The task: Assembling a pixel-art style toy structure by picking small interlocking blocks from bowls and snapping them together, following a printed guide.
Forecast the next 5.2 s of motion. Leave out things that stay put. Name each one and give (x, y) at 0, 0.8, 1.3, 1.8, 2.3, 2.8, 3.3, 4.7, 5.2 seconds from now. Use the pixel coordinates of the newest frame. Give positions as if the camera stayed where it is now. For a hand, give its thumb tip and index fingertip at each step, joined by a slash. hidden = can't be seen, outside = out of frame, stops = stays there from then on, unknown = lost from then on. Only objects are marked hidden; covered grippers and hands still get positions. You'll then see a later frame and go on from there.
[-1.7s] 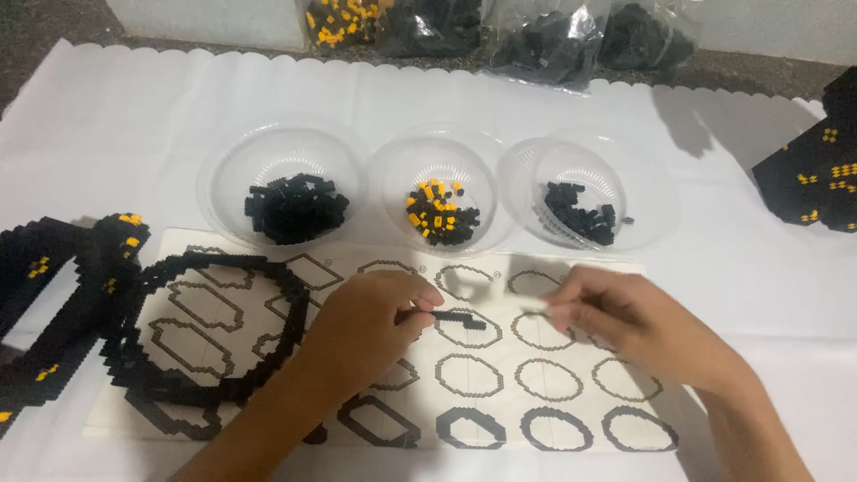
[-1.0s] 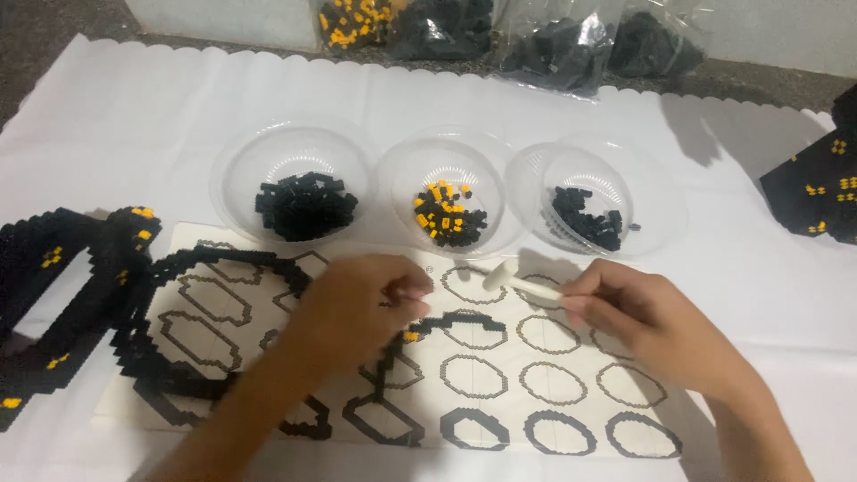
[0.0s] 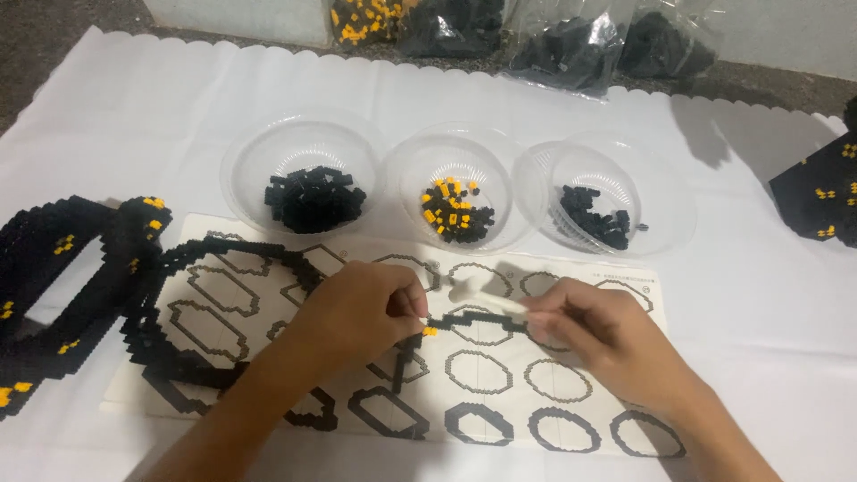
small white toy mallet: (490, 300) (467, 325) (507, 309) (545, 323) (565, 343) (565, 349) (565, 349) (565, 349) (568, 357)
curved strip of black blocks with yellow accent: (446, 321) (448, 319) (451, 321) (454, 320) (454, 320) (462, 304) (471, 277) (498, 270) (495, 268)
left hand: (416, 324)/(418, 326) (418, 325)/(416, 325) (417, 323)/(418, 326) (420, 324)/(418, 323) (420, 322)/(420, 320) (456, 321)/(457, 297) (464, 289)/(457, 271) (459, 330)/(463, 289) (445, 310)/(449, 282)
right hand: (538, 319)/(534, 334) (511, 342)/(513, 356) (549, 324)/(557, 345) (585, 328)/(589, 341) (609, 346)/(610, 355) (563, 326)/(558, 311) (555, 309)/(546, 282) (585, 278)/(570, 271) (604, 356)/(598, 354)

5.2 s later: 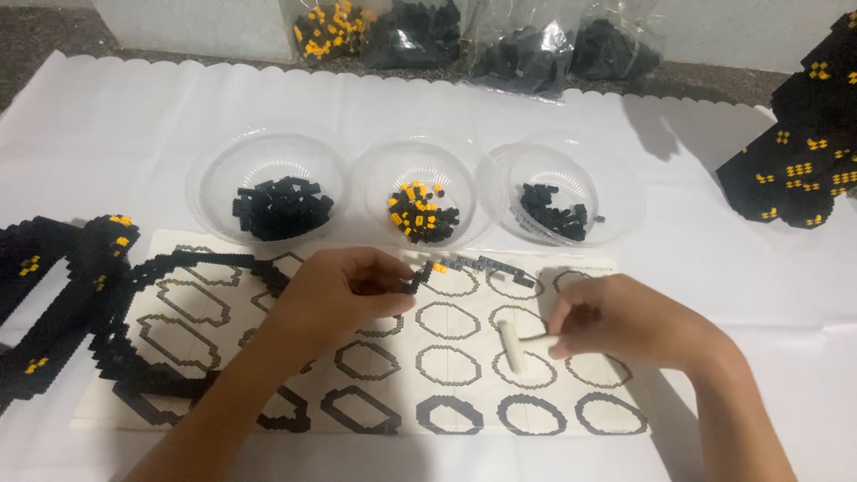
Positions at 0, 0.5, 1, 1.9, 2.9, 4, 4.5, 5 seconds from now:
small white toy mallet: (532, 343) (494, 295) (460, 283) (458, 307) (459, 309) (503, 252) (470, 297) (476, 287)
curved strip of black blocks with yellow accent: (457, 262) (470, 311) (471, 315) (470, 321) (468, 316) (443, 307) (442, 317) (444, 315)
left hand: (411, 305)/(414, 279) (432, 310)/(445, 283) (409, 321)/(411, 286) (408, 320)/(401, 302) (401, 324)/(400, 302) (377, 333)/(375, 328) (431, 317)/(426, 304) (429, 318)/(425, 309)
right hand: (564, 340)/(560, 339) (523, 309)/(506, 307) (489, 295)/(475, 283) (492, 319)/(486, 323) (498, 318)/(487, 328) (535, 277)/(524, 277) (508, 312)/(501, 326) (510, 303)/(503, 315)

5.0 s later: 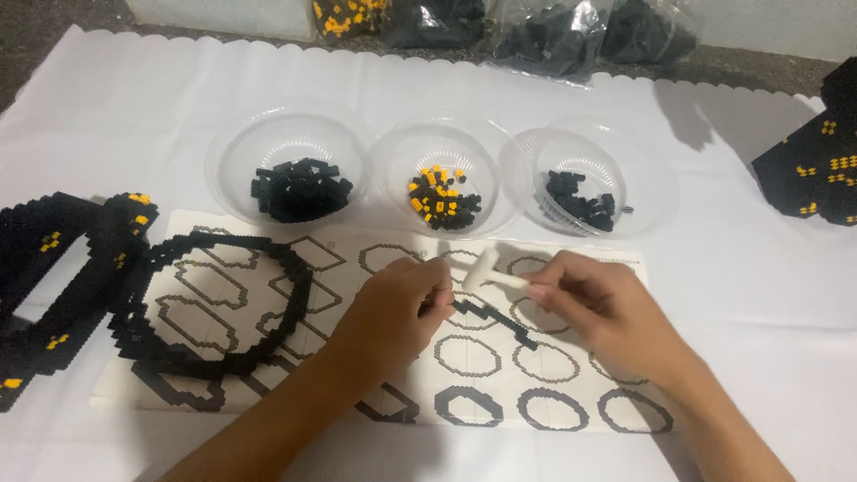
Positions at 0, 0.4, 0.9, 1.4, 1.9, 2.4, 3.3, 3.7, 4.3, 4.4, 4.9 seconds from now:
small white toy mallet: (501, 277) (503, 279) (494, 299) (517, 265) (506, 288) (509, 330) stops
curved strip of black blocks with yellow accent: (465, 305) (442, 305) (448, 310) (434, 298) (434, 295) (434, 250) (462, 265) (466, 233) (400, 241) (377, 230) (327, 205)
left hand: (449, 307)/(445, 298) (440, 308)/(439, 283) (449, 310)/(450, 299) (424, 308)/(425, 285) (426, 310)/(426, 285) (427, 262)/(426, 235) (462, 284)/(452, 252) (503, 334)/(494, 329) (437, 255)/(451, 244) (411, 242)/(419, 231) (373, 217)/(367, 187)
right hand: (535, 295)/(527, 307) (541, 297)/(535, 309) (536, 306)/(522, 320) (549, 286)/(538, 289) (538, 304)/(529, 313) (530, 311)/(519, 298) (555, 271)/(542, 277) (571, 259)/(557, 264) (588, 247)/(576, 252) (641, 218)/(630, 217) (669, 197)/(652, 202)

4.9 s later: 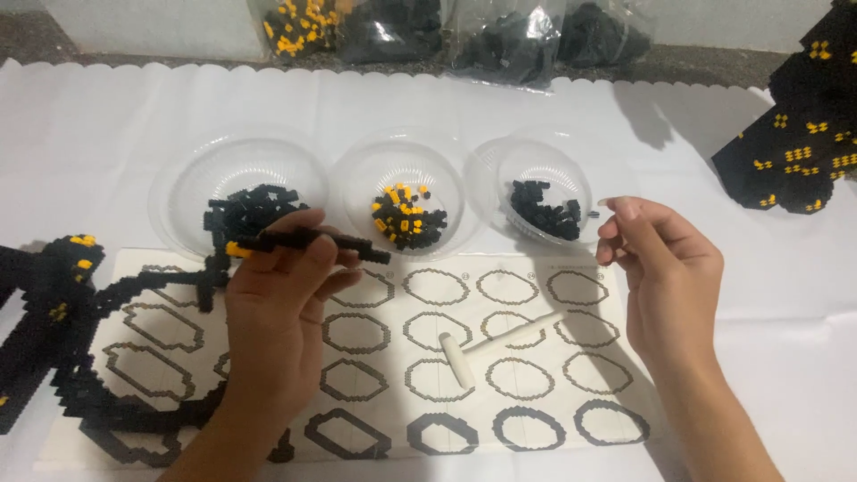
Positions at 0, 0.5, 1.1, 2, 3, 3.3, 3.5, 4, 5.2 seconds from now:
curved strip of black blocks with yellow accent: (274, 240) (57, 220) (95, 224) (171, 232) (265, 258) (301, 263) (330, 274) (346, 288) (352, 292)
tiny yellow block: hidden hidden hidden (442, 187) (497, 251) (514, 271) (499, 278) (458, 309) (455, 317)
left hand: (325, 248)/(318, 217) (100, 197)/(108, 182) (153, 203)/(165, 193) (233, 220)/(265, 224) (365, 257)/(357, 235) (387, 275)/(384, 247) (414, 296)/(415, 264) (433, 309)/(431, 283) (441, 312)/(437, 287)
right hand: (624, 206)/(609, 211) (476, 215)/(467, 204) (390, 199)/(390, 194) (438, 180)/(429, 171) (528, 249)/(526, 226) (514, 285)/(504, 256) (506, 293)/(495, 268) (469, 321)/(465, 292) (464, 327)/(467, 281)

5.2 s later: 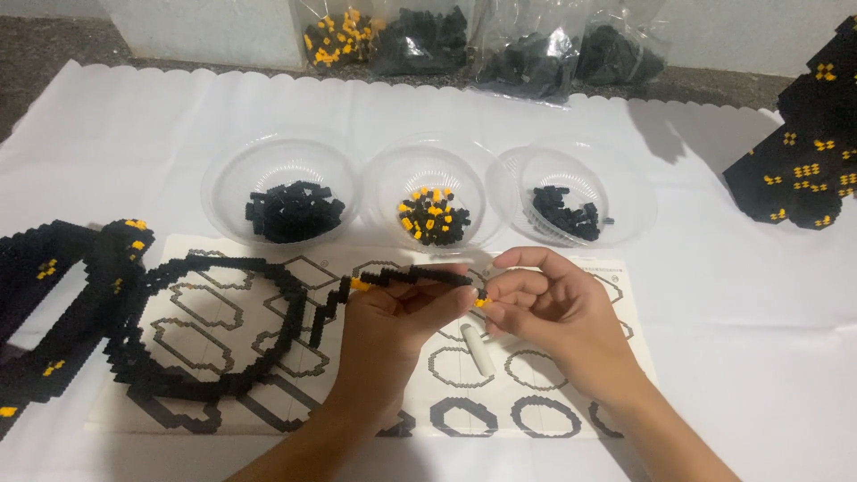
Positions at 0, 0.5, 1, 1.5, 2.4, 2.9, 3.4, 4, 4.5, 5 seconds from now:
small white toy mallet: (487, 343) (487, 343) (487, 343) (487, 343) (487, 343) (487, 343) (487, 343) (487, 343) (507, 330) (481, 290)
curved strip of black blocks with yellow accent: (390, 274) (392, 274) (392, 277) (394, 277) (396, 278) (405, 278) (449, 239) (421, 318) (421, 311) (437, 301)
tiny yellow block: (482, 303) (482, 303) (483, 305) (485, 306) (487, 308) (503, 297) (516, 288) (472, 329) (460, 322) (446, 308)
left hand: (471, 295)/(467, 273) (471, 296)/(467, 275) (473, 297)/(468, 276) (472, 297)/(468, 275) (473, 300)/(469, 278) (479, 301)/(482, 286) (436, 301)/(443, 316) (435, 328)/(435, 313) (439, 316)/(439, 293) (430, 307)/(434, 304)
right hand: (491, 311)/(494, 271) (492, 312)/(492, 271) (491, 311)/(494, 271) (491, 313)/(490, 269) (495, 317)/(489, 269) (495, 307)/(492, 264) (523, 279)/(513, 259) (477, 318)/(474, 291) (546, 328)/(534, 325) (522, 298)/(501, 299)

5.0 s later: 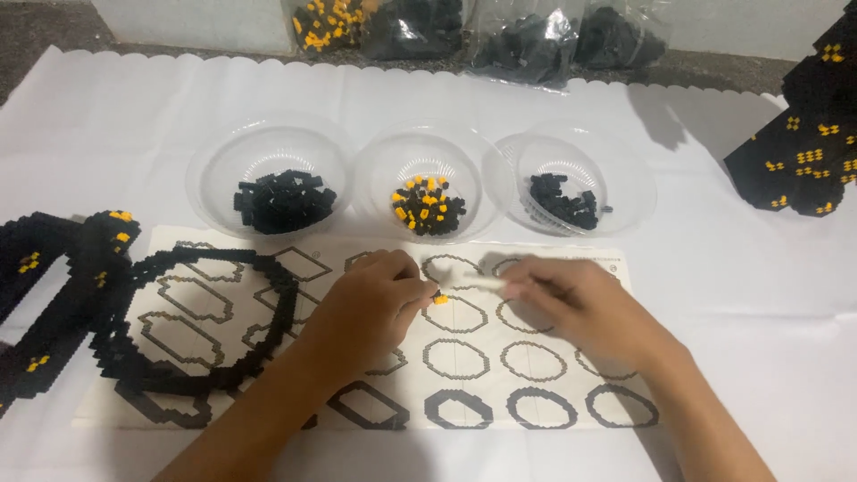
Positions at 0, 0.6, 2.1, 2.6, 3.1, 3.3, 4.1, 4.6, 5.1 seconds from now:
small white toy mallet: (473, 281) (469, 278) (469, 255) (466, 270) (462, 294) (463, 294) (477, 260) (471, 268) (459, 286)
curved strip of black blocks with yellow accent: (431, 292) (431, 291) (418, 289) (417, 289) (415, 289) (415, 288) (418, 289) (418, 289) (406, 291)
left hand: (425, 298)/(428, 294) (421, 298)/(425, 297) (419, 295)/(424, 268) (420, 295)/(423, 268) (420, 297)/(424, 270) (421, 299)/(422, 277) (418, 297)/(424, 269) (417, 296)/(424, 269) (419, 304)/(420, 281)
right hand: (518, 288)/(497, 289) (513, 286)/(487, 278) (510, 273)/(490, 256) (518, 283)/(484, 277) (508, 303)/(483, 293) (510, 311)/(477, 304) (514, 275)/(490, 257) (512, 284)/(486, 269) (494, 305)/(467, 293)

